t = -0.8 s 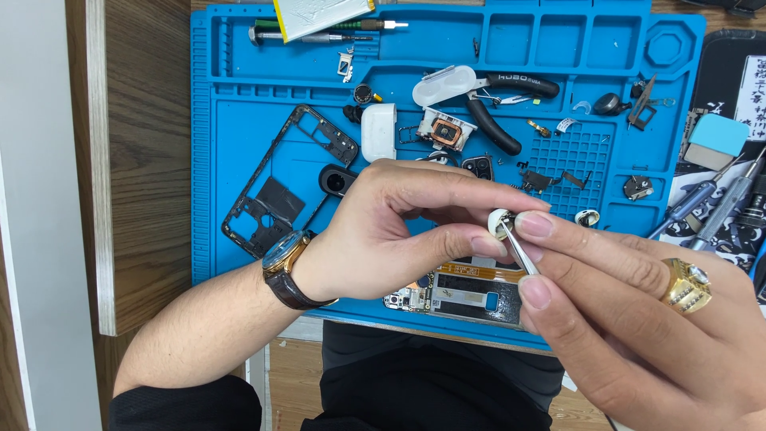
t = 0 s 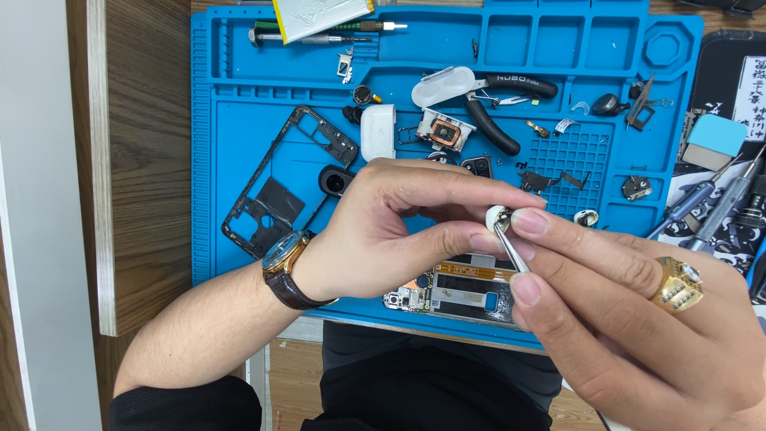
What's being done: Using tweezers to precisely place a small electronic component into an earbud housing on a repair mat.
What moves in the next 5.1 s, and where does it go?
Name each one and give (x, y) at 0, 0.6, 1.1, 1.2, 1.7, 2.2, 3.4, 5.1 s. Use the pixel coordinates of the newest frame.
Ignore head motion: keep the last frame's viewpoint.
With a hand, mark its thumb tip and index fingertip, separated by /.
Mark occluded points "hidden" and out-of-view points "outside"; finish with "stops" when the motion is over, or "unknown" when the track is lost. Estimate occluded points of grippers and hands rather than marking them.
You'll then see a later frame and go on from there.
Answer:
white earbud housing with exposed electronics: (499, 220) (500, 222) (500, 224) (501, 226) (501, 226) (502, 228) (496, 202) (509, 213)
metal tweezers: (519, 261) (524, 262) (527, 265) (528, 269) (528, 267) (532, 267) (507, 242) hidden
left hand: (494, 239)/(526, 200) (494, 237)/(527, 203) (496, 241)/(528, 205) (497, 243)/(529, 206) (496, 244)/(530, 206) (495, 242)/(530, 207) (482, 222)/(525, 188) (508, 231)/(535, 191)
right hand: (519, 324)/(507, 292) (534, 337)/(514, 295) (535, 341)/(518, 298) (534, 340)/(519, 301) (536, 336)/(522, 295) (533, 339)/(524, 295) (503, 256)/(493, 259) unknown

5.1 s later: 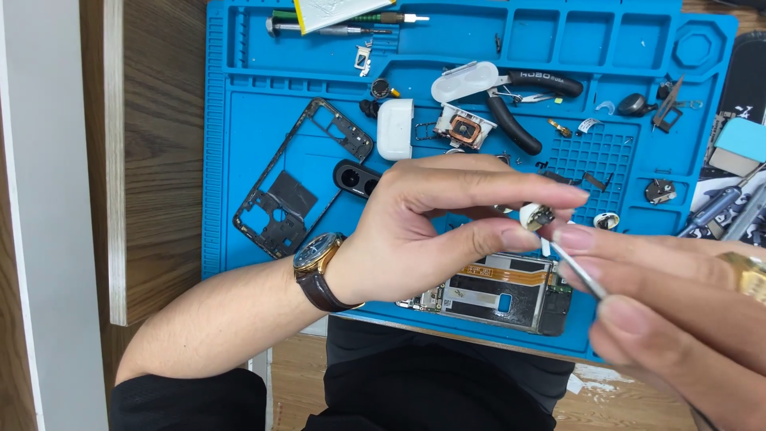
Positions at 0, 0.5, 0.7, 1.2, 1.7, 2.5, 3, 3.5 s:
white earbud housing with exposed electronics: (535, 217) (533, 224) (532, 224) (531, 225) (533, 242) (522, 240) (522, 244) (519, 227)
metal tweezers: hidden hidden hidden (550, 271) (614, 277) (665, 223) (662, 217) (668, 246)
left hand: (533, 236)/(564, 195) (529, 238)/(559, 204) (528, 239)/(558, 206) (530, 238)/(561, 211) (524, 252)/(551, 217) (513, 231)/(544, 223) (516, 242)/(545, 227) (513, 240)/(542, 207)

